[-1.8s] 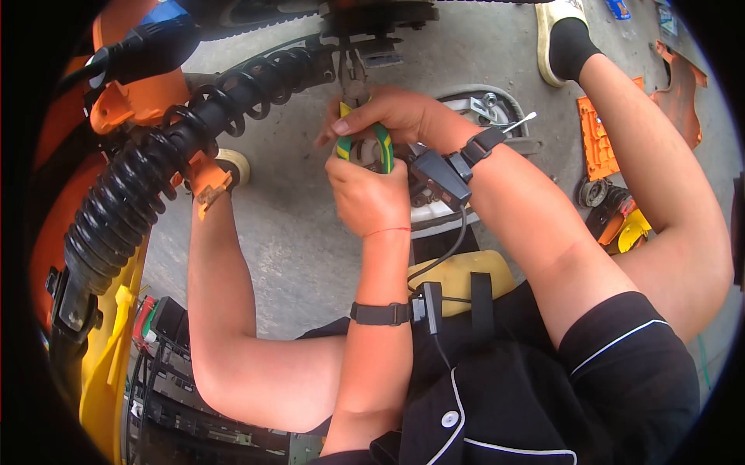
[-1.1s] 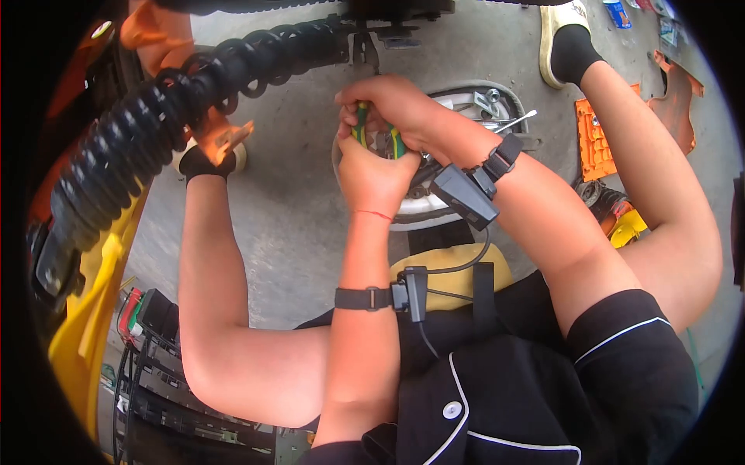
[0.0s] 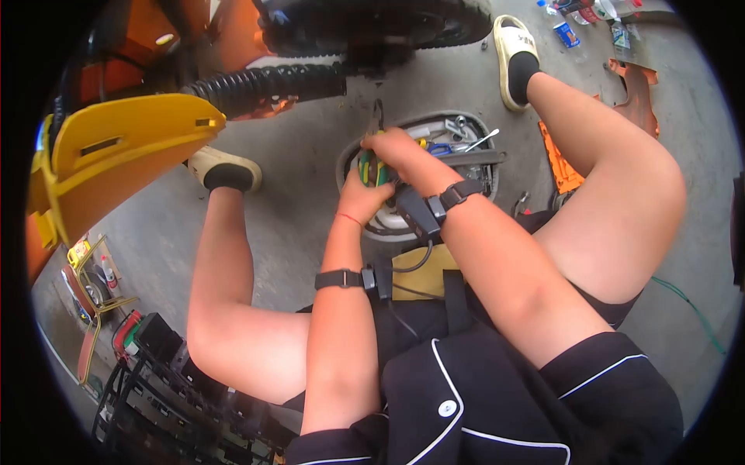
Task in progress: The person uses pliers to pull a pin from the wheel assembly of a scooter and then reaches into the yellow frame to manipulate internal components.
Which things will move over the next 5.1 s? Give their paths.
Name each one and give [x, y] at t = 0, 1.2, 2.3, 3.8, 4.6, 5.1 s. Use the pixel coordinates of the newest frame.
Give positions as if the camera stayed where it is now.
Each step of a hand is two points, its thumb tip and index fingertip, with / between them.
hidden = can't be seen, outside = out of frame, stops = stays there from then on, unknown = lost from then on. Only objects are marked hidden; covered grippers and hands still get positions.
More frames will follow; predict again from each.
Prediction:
green and yellow pliers: [376, 143] [405, 109] [478, 137] [475, 189] [460, 177] [458, 173]
left hand: [398, 184]/[386, 165] [440, 218]/[428, 214] [295, 180]/[304, 164] unknown
right hand: [362, 143]/[365, 148] [414, 122]/[412, 119] [503, 147]/[490, 136] [516, 207]/[500, 179] [507, 191]/[489, 162] [485, 197]/[461, 171]

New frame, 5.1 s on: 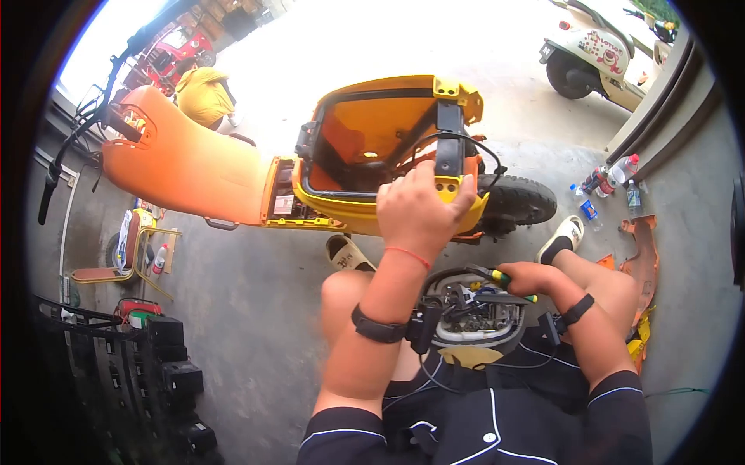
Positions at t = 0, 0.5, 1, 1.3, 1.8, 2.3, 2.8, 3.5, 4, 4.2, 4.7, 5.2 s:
green and yellow pliers: [499, 278] [491, 273] [483, 280] [490, 275] [487, 265] [486, 263] stops
left hand: [469, 181]/[433, 169] [443, 159]/[430, 161] [441, 164]/[438, 160] [440, 163]/[441, 161] [431, 166]/[435, 161] [429, 167]/[431, 162] [427, 167]/[430, 161] [425, 166]/[426, 161] [426, 166]/[429, 159] [429, 166]/[431, 159] stops
right hand: [510, 288]/[501, 279] [500, 285]/[494, 281] [480, 290]/[474, 279] [490, 284]/[483, 273] [485, 276]/[480, 260] [486, 277]/[478, 259] [490, 280]/[479, 260] [486, 269]/[472, 260] [474, 263]/[471, 266] [477, 263]/[478, 269] [478, 271]/[484, 268] [481, 277]/[471, 265]

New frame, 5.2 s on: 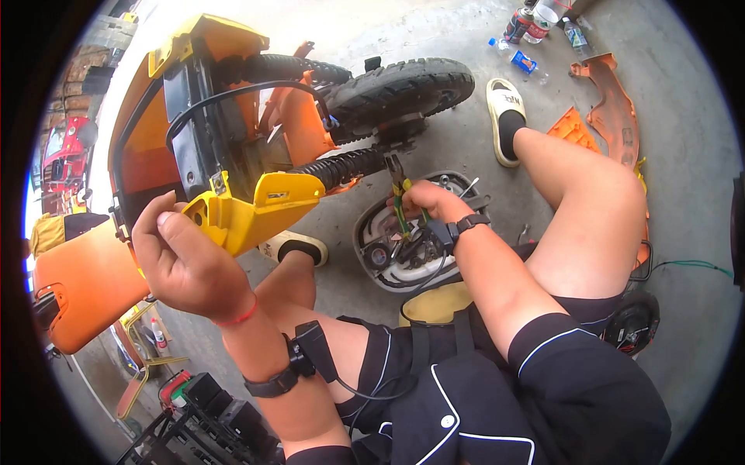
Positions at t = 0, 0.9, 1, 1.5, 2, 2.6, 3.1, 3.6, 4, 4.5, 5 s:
green and yellow pliers: [402, 189] [402, 187] [403, 187] [401, 188] [402, 184] [415, 187] [408, 176] [405, 184] stops
left hand: [163, 218]/[170, 194] [152, 232]/[160, 204] [151, 234]/[162, 205] [150, 240]/[160, 212] [151, 234]/[159, 205] [159, 221]/[163, 196] [426, 232]/[414, 209] [400, 187]/[390, 183] [407, 174]/[396, 173] stops
right hand: [407, 206]/[391, 196] [410, 200]/[387, 193] [409, 199]/[388, 193] [392, 183]/[390, 194] [387, 189]/[392, 197] [408, 196]/[409, 187] [409, 206]/[406, 202] [398, 196]/[393, 191] [399, 191]/[390, 184] [409, 203]/[398, 194] [408, 204]/[397, 197]

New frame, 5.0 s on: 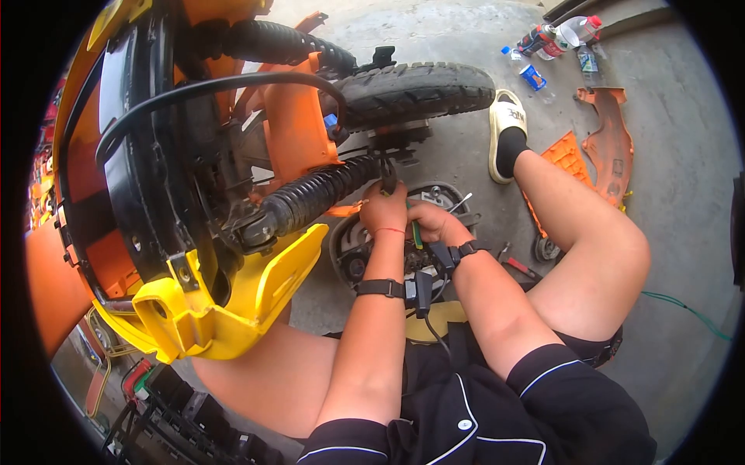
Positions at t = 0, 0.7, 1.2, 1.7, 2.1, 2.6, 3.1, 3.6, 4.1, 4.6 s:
left hand: [400, 182]/[389, 183] [407, 193]/[387, 189] [404, 190]/[390, 187] [405, 190]/[393, 186] [412, 187]/[408, 188] [419, 191]/[418, 201] [423, 206]/[422, 202] [407, 200]/[395, 193] stops
right hand: [399, 219]/[386, 208] [393, 212]/[386, 220] [399, 232]/[387, 230] [399, 234]/[392, 233] [396, 222]/[406, 224] [394, 241]/[419, 213] [400, 243]/[410, 200] [388, 235]/[387, 217] [389, 232]/[397, 223] [386, 233]/[392, 223]

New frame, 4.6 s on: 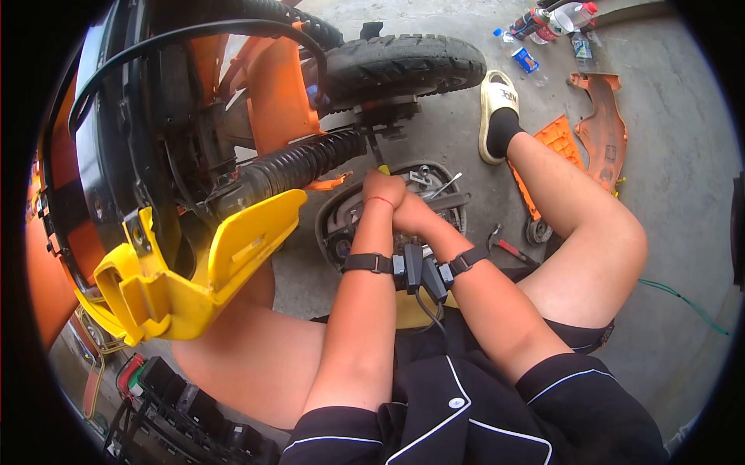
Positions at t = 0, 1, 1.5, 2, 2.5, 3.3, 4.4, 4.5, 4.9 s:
left hand: [393, 178]/[381, 174] [398, 167]/[387, 177] [404, 161]/[403, 178] [403, 162]/[403, 173] [398, 166]/[397, 174] [407, 172]/[392, 173] [400, 176]/[401, 177] [398, 182]/[397, 176] [399, 195]/[391, 177]
right hand: [374, 213]/[380, 202] [373, 217]/[387, 188] [376, 210]/[406, 183] [388, 212]/[392, 196] [388, 211]/[376, 213] [381, 208]/[380, 212] [378, 221]/[404, 204] [378, 224]/[400, 207] [378, 224]/[391, 205]

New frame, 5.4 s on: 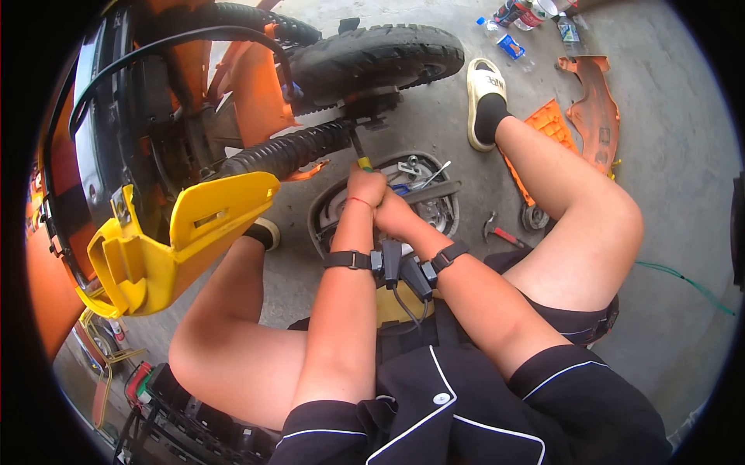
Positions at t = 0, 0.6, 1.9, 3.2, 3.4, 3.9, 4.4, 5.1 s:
left hand: [377, 174]/[366, 161] [378, 173]/[366, 162] [378, 168]/[367, 162] [387, 160]/[388, 162] [392, 163]/[376, 162] [392, 179]/[363, 175] [389, 178]/[363, 175] [393, 180]/[381, 164]
right hand: [356, 207]/[369, 183] [356, 206]/[365, 189] [359, 204]/[371, 191] [370, 218]/[397, 198] [371, 210]/[398, 201] [382, 209]/[399, 201] [373, 200]/[359, 205] [379, 203]/[381, 201]

